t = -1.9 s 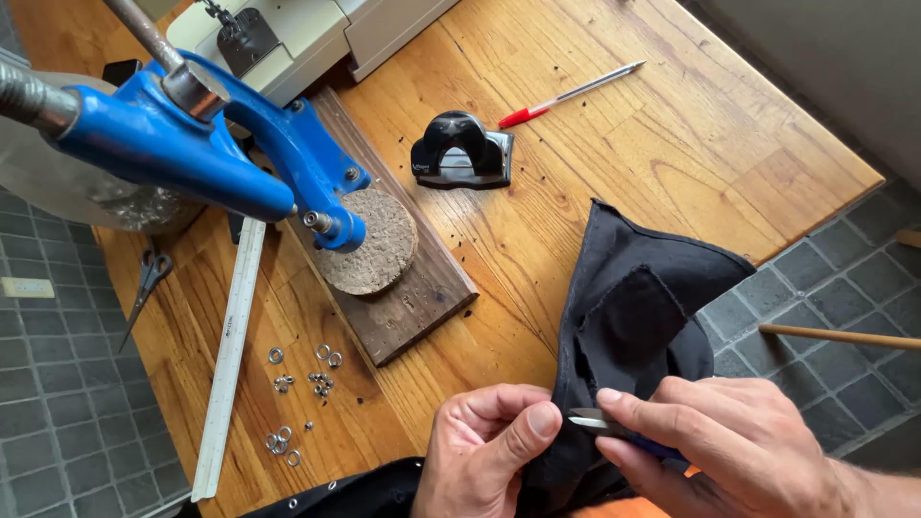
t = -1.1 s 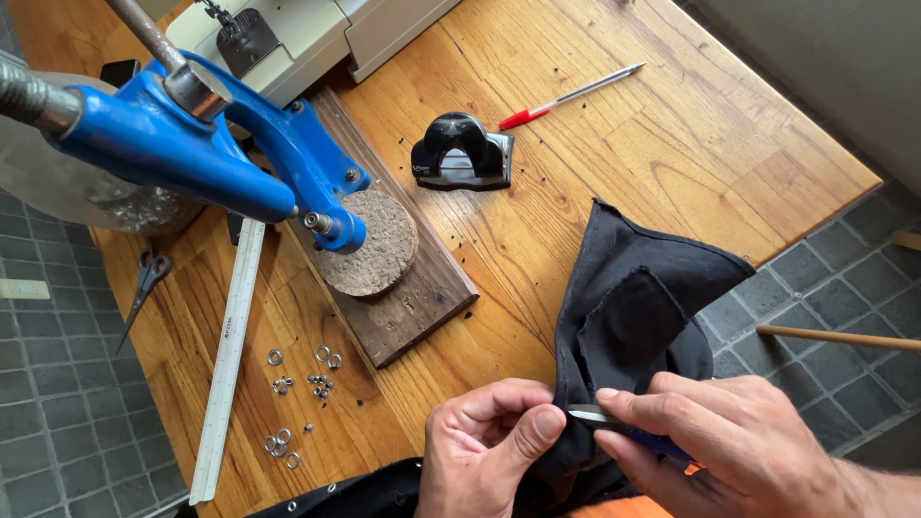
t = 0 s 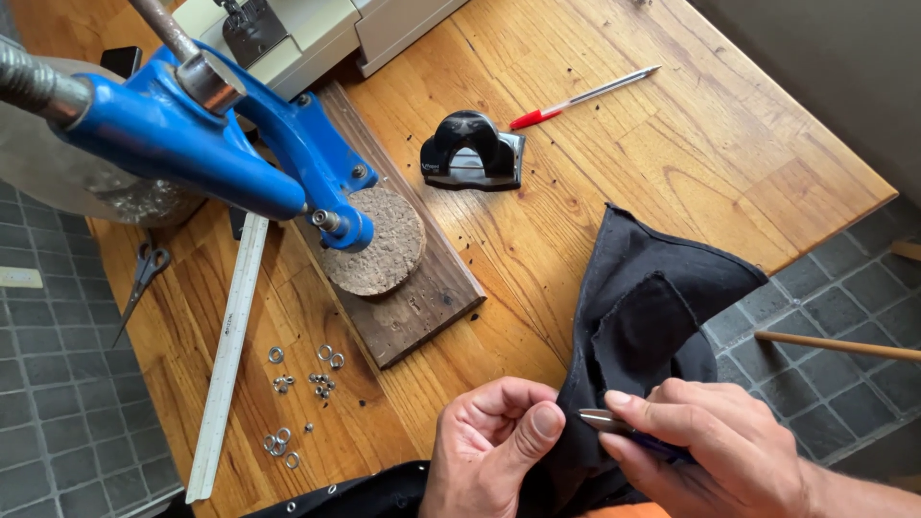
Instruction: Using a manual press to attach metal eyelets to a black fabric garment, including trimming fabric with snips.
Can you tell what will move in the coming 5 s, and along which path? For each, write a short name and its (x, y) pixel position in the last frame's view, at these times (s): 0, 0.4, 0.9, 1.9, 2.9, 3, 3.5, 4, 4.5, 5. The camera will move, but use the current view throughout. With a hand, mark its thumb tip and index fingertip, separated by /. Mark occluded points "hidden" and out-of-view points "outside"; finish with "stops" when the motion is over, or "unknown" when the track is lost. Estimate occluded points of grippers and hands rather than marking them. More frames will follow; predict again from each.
black fabric garment: (625, 354) (624, 353) (622, 352) (624, 353) (611, 340) (612, 330) (605, 324) (625, 330) stops
blue-handled thread snips: (635, 433) (628, 428) (628, 430) (621, 422) (661, 372) (660, 364) (634, 368) (625, 383) stops
left hand: (557, 412)/(557, 412) (557, 412)/(558, 410) (556, 415)/(557, 406) (561, 410)/(568, 402) (554, 357)/(560, 348) (550, 365)/(558, 355) (536, 386)/(550, 371) (537, 373)/(560, 360) (542, 377)/(564, 366) (545, 376)/(566, 366)
right hand: (604, 436)/(622, 395) (601, 437)/(611, 392) (600, 444)/(609, 390) (592, 433)/(597, 391) (629, 387)/(638, 340) (628, 379)/(638, 333) (607, 385)/(614, 338) (599, 398)/(607, 352) (597, 398)/(604, 353) (599, 398)/(605, 359)

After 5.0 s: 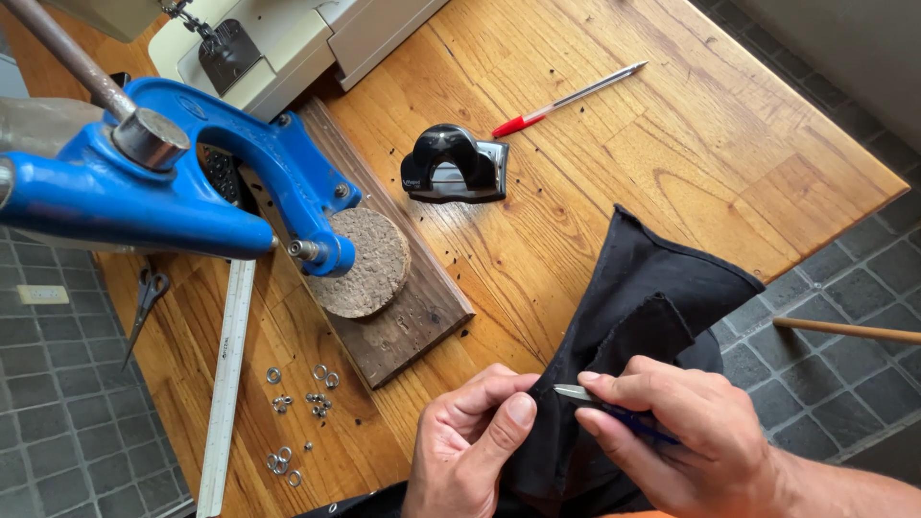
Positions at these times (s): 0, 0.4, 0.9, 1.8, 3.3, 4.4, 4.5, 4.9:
black fabric garment: (607, 351) (612, 350) (613, 351) (608, 352) (604, 353) (608, 373) (603, 384) (596, 361)
blue-handled thread snips: (612, 409) (616, 407) (618, 412) (618, 409) (616, 410) (666, 376) (660, 388) (628, 412)
left hand: (529, 400)/(552, 387) (544, 401)/(555, 387) (542, 400)/(559, 388) (545, 399)/(561, 396) (552, 399)/(572, 395) (574, 358)/(586, 345) (563, 377)/(577, 360) (545, 401)/(557, 384)
right hand: (585, 422)/(590, 382) (586, 413)/(596, 389) (591, 419)/(602, 381) (589, 416)/(600, 379) (584, 412)/(602, 381) (635, 383)/(652, 348) (628, 394)/(649, 358) (603, 414)/(613, 374)

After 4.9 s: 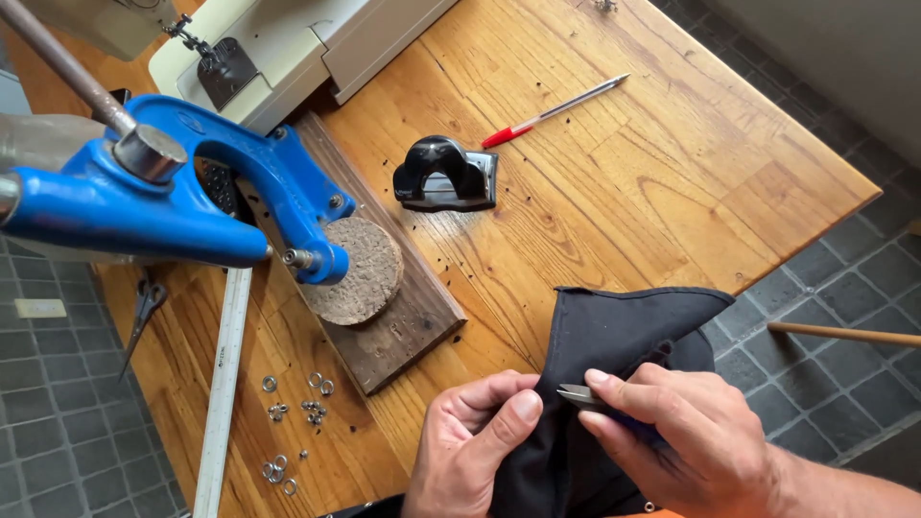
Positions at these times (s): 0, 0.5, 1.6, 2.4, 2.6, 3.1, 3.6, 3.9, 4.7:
left hand: (533, 402)/(545, 385) (534, 403)/(550, 393) (544, 406)/(555, 401) (544, 405)/(553, 398) (548, 404)/(556, 398) (548, 405)/(558, 405) (549, 403)/(559, 399) (555, 405)/(562, 402) (538, 404)/(554, 402)

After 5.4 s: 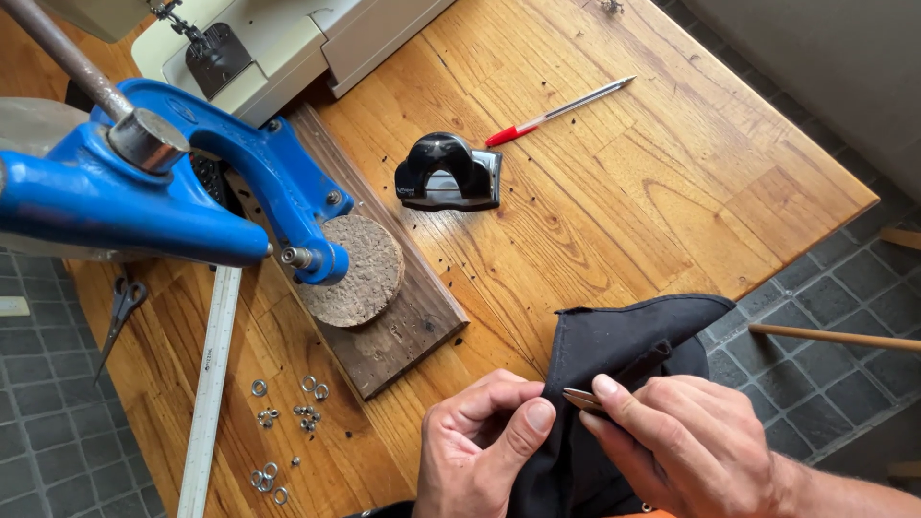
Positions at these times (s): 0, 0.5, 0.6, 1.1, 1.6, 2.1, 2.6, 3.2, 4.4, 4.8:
black fabric garment: (583, 373) (582, 375) (583, 374) (584, 374) (582, 369) (582, 371) (583, 368) (587, 367) (592, 390) (584, 430)
blue-handled thread snips: (612, 413) (613, 415) (613, 417) (620, 419) (618, 413) (621, 414) (621, 414) (618, 412) (668, 396) (622, 421)
left hand: (547, 407)/(557, 400) (549, 406)/(562, 405) (550, 406)/(562, 405) (550, 409)/(560, 402) (550, 407)/(559, 395) (549, 404)/(560, 396) (554, 404)/(564, 398) (559, 405)/(568, 396) (564, 352)/(574, 336) (549, 420)/(566, 399)
right hand: (590, 412)/(604, 382) (588, 411)/(605, 382) (587, 413)/(604, 385) (594, 422)/(607, 382) (589, 420)/(602, 383) (592, 420)/(603, 381) (591, 421)/(602, 385) (589, 421)/(602, 384) (632, 406)/(655, 364) (603, 438)/(604, 382)

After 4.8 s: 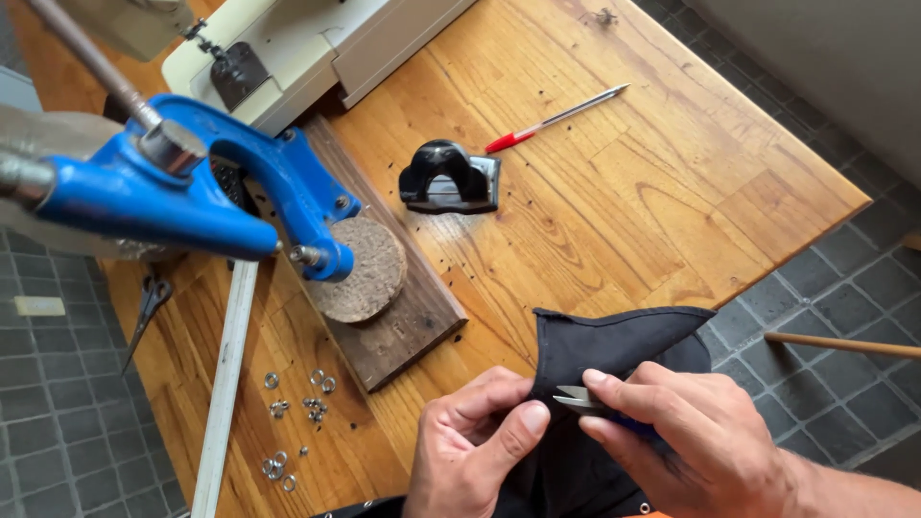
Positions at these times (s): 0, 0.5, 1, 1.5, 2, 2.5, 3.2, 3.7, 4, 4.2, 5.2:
blue-handled thread snips: (609, 411) (608, 412) (606, 412) (628, 405) (613, 414) (613, 412) (609, 407) (624, 403) (608, 411) stops
right hand: (592, 428)/(592, 373) (592, 424)/(589, 378) (591, 421)/(591, 381) (603, 408)/(616, 375) (589, 423)/(593, 381) (585, 420)/(594, 392) (583, 415)/(592, 375) (602, 414)/(604, 376) (587, 417)/(594, 375) stops

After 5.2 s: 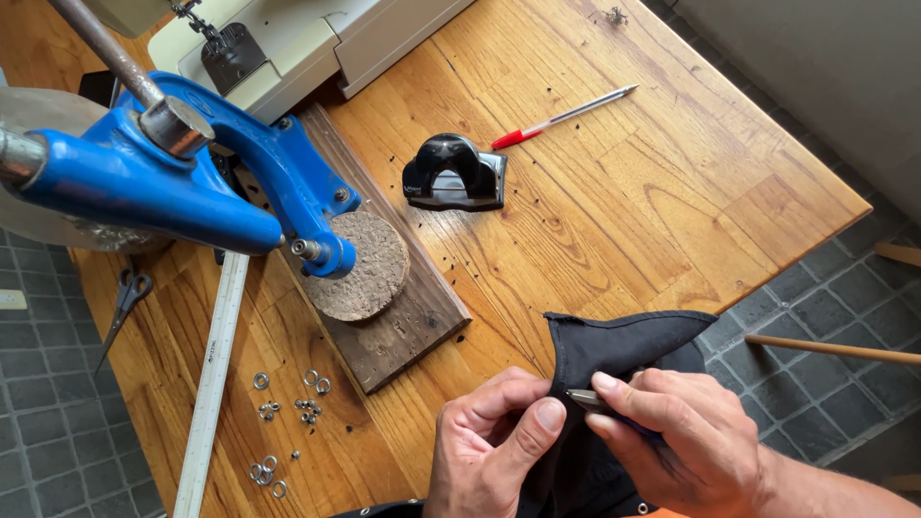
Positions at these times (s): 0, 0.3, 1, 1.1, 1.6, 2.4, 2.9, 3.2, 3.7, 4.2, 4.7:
black fabric garment: (580, 417) (591, 413) (589, 426) (588, 428) (581, 424) (588, 427) (578, 439) stops
blue-handled thread snips: (619, 411) (668, 395) (650, 357) (648, 359) (639, 370) (623, 371) (611, 404) stops
left hand: (557, 408)/(573, 396) (544, 407)/(551, 406) (511, 395)/(511, 390) (509, 396)/(523, 368) (527, 399)/(536, 384) (535, 404)/(538, 414) (534, 408)/(535, 418) (535, 408)/(537, 421) (538, 406)/(544, 425) (542, 410)/(546, 422) (542, 408)/(544, 415)
right hand: (592, 415)/(601, 380) (645, 406)/(670, 366) (623, 374)/(641, 325) (623, 377)/(641, 328) (616, 390)/(628, 341) (598, 389)/(604, 342) (598, 424)/(594, 368) (599, 434)/(590, 380) (594, 426)/(589, 377) (596, 426)/(597, 386) (591, 423)/(591, 390)

